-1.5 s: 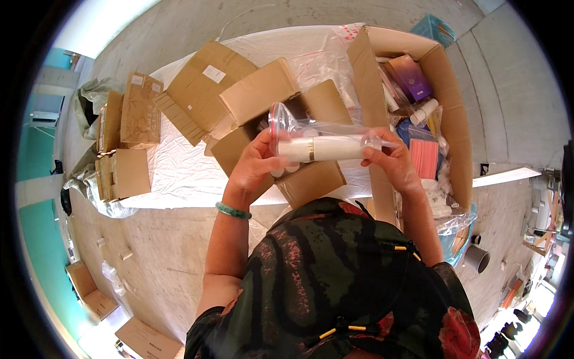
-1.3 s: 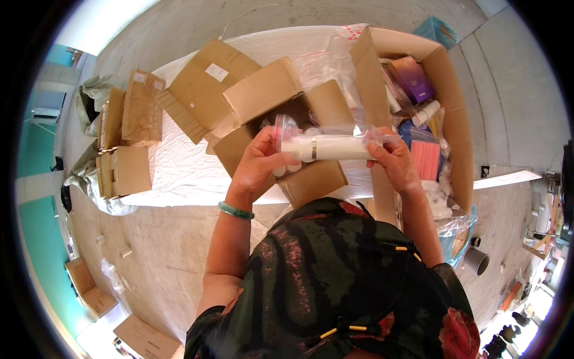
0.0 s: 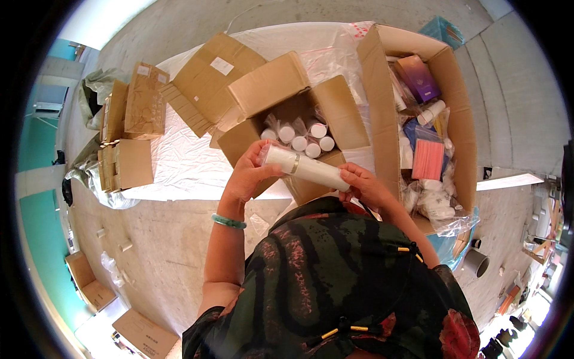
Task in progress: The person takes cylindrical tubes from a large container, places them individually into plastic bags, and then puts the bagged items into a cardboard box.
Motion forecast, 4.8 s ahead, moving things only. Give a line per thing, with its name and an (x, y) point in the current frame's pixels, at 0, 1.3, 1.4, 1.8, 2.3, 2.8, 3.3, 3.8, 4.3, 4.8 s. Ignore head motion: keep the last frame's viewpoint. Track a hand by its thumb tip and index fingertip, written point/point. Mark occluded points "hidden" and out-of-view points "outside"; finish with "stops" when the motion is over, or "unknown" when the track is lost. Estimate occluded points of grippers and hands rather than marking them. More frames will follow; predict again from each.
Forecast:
white gold-banded bottle in a clear bag: (305, 168) (297, 126) (297, 126) (295, 128) (304, 125) stops
white bottle with thin gold band: hidden (396, 108) (396, 108) (396, 108) (396, 108) (386, 99) (414, 94) (300, 124) (254, 161) (277, 141)
clear zip bag with red seal: hidden hidden hidden hidden hidden hidden hidden hidden (327, 87) (336, 67)
left hand: (279, 161)/(279, 143) (300, 133)/(296, 115) (300, 132)/(296, 116) (299, 135)/(296, 115) (290, 139)/(287, 116) (304, 151)/(300, 134) (299, 134)/(296, 118) (271, 109)/(284, 100) (216, 148)/(246, 140) (248, 123)/(283, 120)
right hand: (342, 171)/(334, 174) (338, 179)/(334, 175) (337, 179)/(333, 175) (348, 176)/(344, 171) (421, 147)/(416, 145) (381, 113)/(389, 107) (421, 119)/(409, 113) (371, 120)/(355, 111) (328, 95)/(328, 94) (377, 63)/(361, 57)

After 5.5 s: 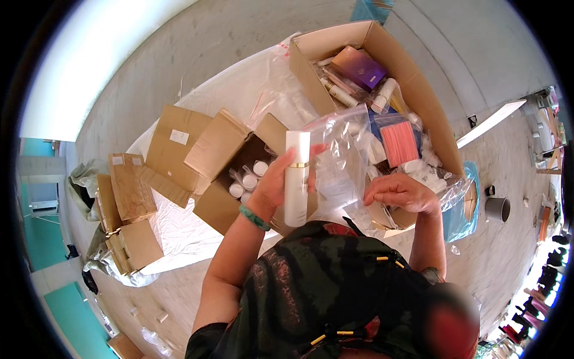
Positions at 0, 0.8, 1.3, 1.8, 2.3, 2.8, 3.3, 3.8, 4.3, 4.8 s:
white bottle with thin gold band: (297, 178) (326, 180) (354, 173) (351, 164) (340, 182) (376, 180) (349, 152) (347, 147) (344, 152) (330, 176)
clear zip bag with red seal: (340, 157) (326, 144) (314, 143) (301, 146) (318, 148) (312, 149) (302, 173) (298, 145) (293, 151) (286, 154)
left hand: (290, 148)/(319, 144) (300, 170)/(310, 151) (309, 174)/(302, 163) (302, 173)/(300, 169) (296, 164)/(297, 162) (285, 148)/(281, 145) (287, 153)/(286, 151) (288, 163)/(286, 148) (276, 163)/(281, 140) (272, 159)/(268, 140)
right hand: (377, 198)/(370, 202) (312, 206)/(308, 168) (356, 180)/(340, 146) (354, 178)/(337, 138) (343, 207)/(323, 165) (395, 196)/(380, 142) (357, 174)/(361, 122) (343, 169)/(350, 121) (336, 173)/(343, 125) (322, 192)/(324, 157)

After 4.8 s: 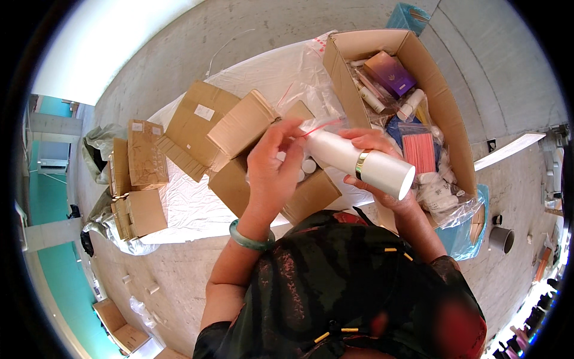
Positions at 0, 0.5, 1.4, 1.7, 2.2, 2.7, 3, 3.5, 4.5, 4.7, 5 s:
white bottle with thin gold band: (357, 162) (369, 144) (357, 129) (343, 133) (343, 132) (331, 159) (325, 159) (320, 167) (315, 167) (314, 176) (310, 194)
clear zip bag with red seal: (314, 139) (312, 146) (302, 141) (312, 148) (321, 149) (327, 155) (320, 148) (313, 152) (310, 148) (310, 161) (307, 187)
left hand: (299, 141)/(298, 123) (299, 143)/(301, 127) (310, 152)/(312, 125) (329, 159)/(325, 117) (309, 147)/(316, 126) (313, 150)/(323, 135) (300, 148)/(283, 116) (280, 158)/(291, 158) (284, 171)/(285, 158) (281, 177)/(286, 169) (273, 187)/(283, 184)
right hand: (343, 181)/(351, 147) (363, 168)/(364, 123) (352, 148)/(349, 108) (329, 158)/(329, 121) (336, 147)/(346, 114) (339, 168)/(340, 123) (348, 154)/(348, 136) (364, 141)/(351, 144) (354, 142)/(347, 150) (349, 159)/(343, 160) (347, 187)/(334, 183)

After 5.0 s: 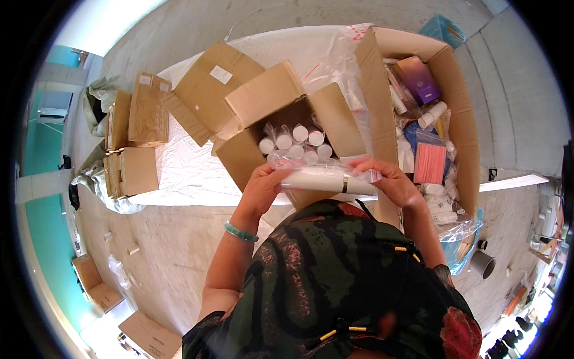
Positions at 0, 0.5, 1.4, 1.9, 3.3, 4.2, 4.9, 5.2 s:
white bottle with thin gold band: (328, 181) (324, 173) (333, 168) (295, 94) (311, 123) stops
clear zip bag with red seal: (326, 174) (323, 167) (333, 168) (295, 96) (310, 122) stops
white bottle with wide gold collar: (396, 100) (396, 100) (396, 100) (396, 100) (396, 100) (385, 93) (401, 95) (410, 86)
left hand: (288, 166)/(299, 165) (288, 176)/(292, 160) (332, 183)/(333, 146) (303, 106)/(292, 81) (294, 131)/(287, 111) (296, 175)/(289, 161) (319, 160)/(316, 145) (337, 154)/(333, 135)
right hand: (367, 182)/(355, 175) (359, 167)/(356, 156) (332, 176)/(336, 154) (368, 158)/(372, 136) (379, 167)/(379, 153) (389, 109)/(396, 101) (396, 104)/(396, 105) (409, 112)/(395, 102)

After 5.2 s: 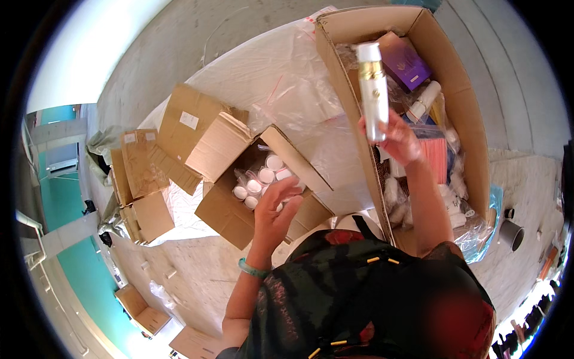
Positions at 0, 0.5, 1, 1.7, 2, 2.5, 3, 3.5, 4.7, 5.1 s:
white bottle with wide gold collar: (373, 92) (231, 200) (223, 221) (268, 224) (305, 218) (293, 206) (304, 242) (344, 265) (364, 261) (350, 286)
clear zip bag with red seal: hidden (301, 93) (311, 95) (356, 161) (376, 212) (342, 170) (304, 180) (305, 191) (323, 231) (304, 240)
left hand: (299, 200)/(293, 178) (241, 209)/(250, 186) (222, 229)/(241, 207) (271, 222)/(300, 208) (302, 205)/(329, 201) (315, 211)/(310, 188) (296, 216)/(295, 197) (286, 194)/(286, 169) (301, 229)/(289, 228) (300, 229)/(289, 224)
right hand: (380, 125)/(365, 109) (311, 115)/(309, 106) (320, 105)/(325, 90) (413, 152)/(395, 138) (454, 205)/(443, 194) (411, 202)/(407, 180) (327, 222)/(344, 178) (379, 243)/(406, 196) (411, 245)/(435, 204) (391, 266)/(408, 223)

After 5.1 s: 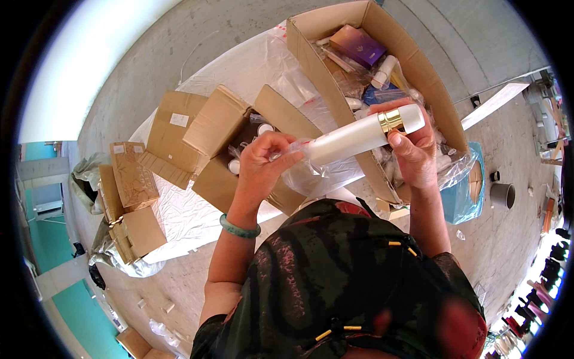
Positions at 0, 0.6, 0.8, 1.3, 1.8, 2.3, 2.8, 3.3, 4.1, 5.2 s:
white bottle with wide gold collar: (363, 135) (362, 120) (362, 112) (367, 121) (385, 141) (357, 153) (353, 158) (356, 166) (354, 140) (344, 141)
clear zip bag with red seal: (308, 165) (295, 167) (290, 157) (311, 160) (344, 151) (353, 135) (329, 145) (331, 143) (340, 147) (348, 130)
left hand: (301, 155)/(290, 152) (301, 151)/(300, 147) (297, 139)/(299, 134) (317, 138)/(313, 133) (319, 140)/(322, 125) (326, 137)/(326, 123) (311, 136)/(311, 128) (311, 144)/(312, 119) (334, 152)/(337, 120) (295, 129)/(279, 102)
right hand: (392, 137)/(390, 107) (393, 104)/(384, 85) (397, 98)/(390, 78) (396, 121)/(391, 89) (399, 157)/(400, 120) (356, 173)/(354, 143) (354, 173)/(352, 147) (357, 184)/(354, 157) (358, 157)/(366, 127) (385, 129)/(377, 127)

